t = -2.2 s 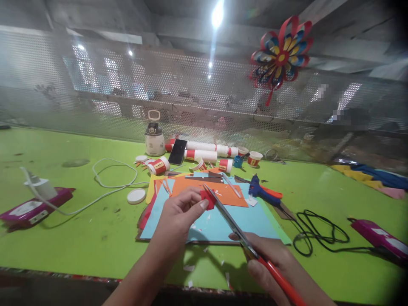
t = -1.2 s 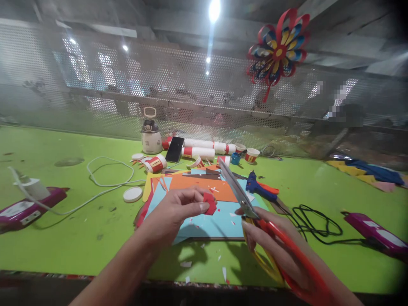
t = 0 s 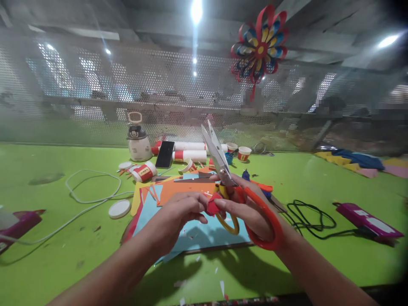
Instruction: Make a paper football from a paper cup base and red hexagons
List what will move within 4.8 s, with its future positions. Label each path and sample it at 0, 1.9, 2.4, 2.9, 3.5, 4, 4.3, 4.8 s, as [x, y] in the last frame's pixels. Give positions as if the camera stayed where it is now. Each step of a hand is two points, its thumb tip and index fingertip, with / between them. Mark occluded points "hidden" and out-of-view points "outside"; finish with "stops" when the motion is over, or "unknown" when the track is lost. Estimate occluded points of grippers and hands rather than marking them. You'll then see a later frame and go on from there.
red and yellow handled scissors: [235, 192] hidden [218, 209] [221, 212] [221, 212] [223, 214] [227, 211] [231, 198]
red paper hexagon: [214, 205] [185, 180] [185, 182] [186, 182] [186, 183] [186, 182] [187, 184] [211, 212]
left hand: [204, 209]/[216, 212] [187, 181]/[186, 188] [187, 183]/[188, 189] [188, 183]/[188, 188] [187, 183]/[188, 189] [188, 184]/[188, 189] [189, 183]/[189, 190] [217, 214]/[211, 217]

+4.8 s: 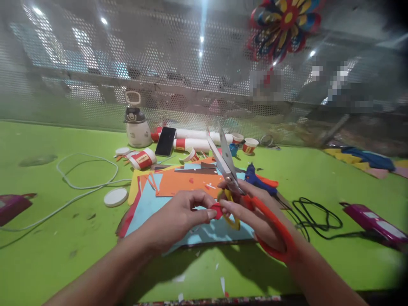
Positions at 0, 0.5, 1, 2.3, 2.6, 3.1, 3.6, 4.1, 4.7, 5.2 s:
red and yellow handled scissors: [241, 196] [237, 200] [244, 196] [245, 222] stops
red paper hexagon: [217, 211] [220, 222] [220, 211] [195, 188] stops
left hand: [224, 214]/[216, 216] [227, 221]/[222, 225] [229, 208]/[228, 221] [197, 186]/[195, 200] [197, 189]/[194, 201] stops
right hand: [224, 203]/[219, 190] [221, 209]/[215, 194] [226, 201]/[223, 185] [251, 247]/[232, 213] [248, 244]/[220, 216] [243, 242]/[220, 214] [246, 245]/[222, 213] [247, 250]/[218, 222] [249, 244]/[222, 221] [249, 243]/[223, 225]

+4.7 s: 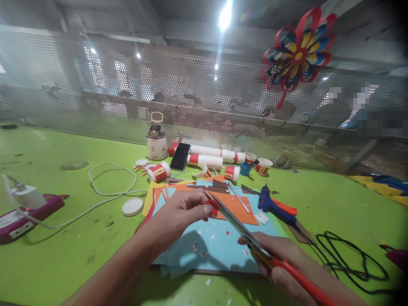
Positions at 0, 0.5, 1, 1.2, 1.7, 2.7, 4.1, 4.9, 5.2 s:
right hand: [268, 275]/[238, 245] [269, 275]/[239, 250] [265, 273]/[241, 244] [270, 273]/[237, 249] [267, 274]/[240, 251] [265, 274]/[234, 246] [262, 271]/[235, 249] [265, 269]/[236, 253] [266, 268]/[235, 253]

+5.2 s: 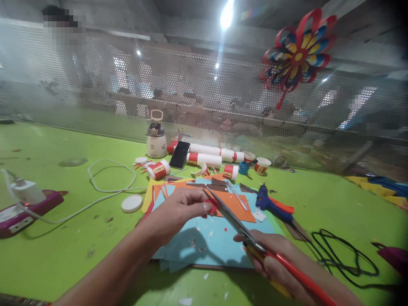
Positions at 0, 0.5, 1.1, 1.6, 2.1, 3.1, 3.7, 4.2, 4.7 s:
red and yellow handled scissors: [259, 247] [258, 248] [259, 247] [258, 247] [258, 248] [270, 224] [255, 230] [270, 224] [273, 228]
red paper hexagon: [212, 207] [212, 206] [211, 206] [211, 206] [212, 206] [217, 216] [230, 250] [239, 229] [240, 226]
left hand: [213, 208]/[212, 216] [213, 208]/[210, 216] [214, 208]/[211, 216] [213, 207]/[211, 216] [213, 207]/[212, 217] [220, 218]/[219, 228] [238, 249]/[235, 260] [245, 236]/[242, 234] [246, 227]/[243, 233]
right hand: [262, 261]/[233, 247] [261, 263]/[235, 248] [260, 262]/[234, 248] [261, 263]/[233, 246] [257, 265]/[239, 258] [256, 226]/[259, 236] [235, 239]/[227, 220] [248, 225]/[246, 205] [249, 227]/[251, 209]

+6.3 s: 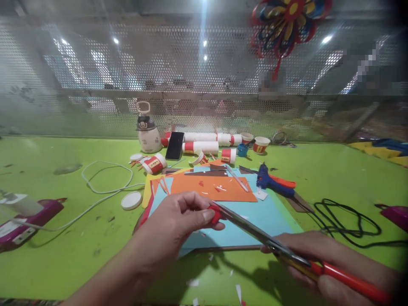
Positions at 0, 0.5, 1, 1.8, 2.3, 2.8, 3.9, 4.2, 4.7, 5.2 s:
red and yellow handled scissors: [296, 258] hidden hidden [333, 284] [336, 289] hidden [329, 282] [328, 281] [319, 271] [276, 235]
red paper hexagon: [214, 214] [220, 219] [224, 226] [231, 231] [232, 233] [230, 234] [230, 230] [230, 230] [229, 230] [223, 223]
left hand: [220, 213]/[212, 217] [226, 218]/[218, 220] [232, 227]/[223, 228] [239, 232]/[233, 234] [240, 235]/[234, 238] [239, 236]/[233, 234] [237, 232]/[231, 233] [236, 232]/[230, 234] [236, 231]/[228, 233] [227, 222]/[218, 226]

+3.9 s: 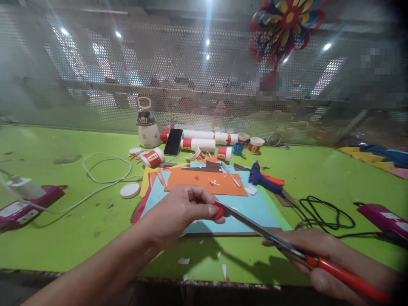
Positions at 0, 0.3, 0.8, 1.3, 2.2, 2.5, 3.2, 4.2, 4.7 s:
red and yellow handled scissors: [296, 253] [296, 254] [290, 247] [261, 224] [245, 219] stops
red paper hexagon: [218, 211] [218, 211] [217, 211] [212, 205] [207, 191] [213, 192] [205, 187] [200, 187] [202, 191]
red paper hexagon: hidden hidden hidden hidden hidden hidden [224, 191] [241, 193] [217, 248]
left hand: [224, 213]/[219, 213] [222, 213]/[218, 214] [223, 212]/[216, 214] [216, 204]/[208, 208] [214, 191]/[202, 194] [218, 193]/[213, 194] [196, 180]/[202, 185] [204, 189]/[201, 183] [203, 189]/[201, 187]
right hand: [307, 290]/[263, 245] [300, 285]/[263, 242] [290, 265]/[260, 240] [256, 229]/[252, 215] [236, 203]/[231, 200] [215, 189]/[219, 198] [224, 189]/[231, 197] [240, 191]/[246, 196] [220, 244]/[223, 248]

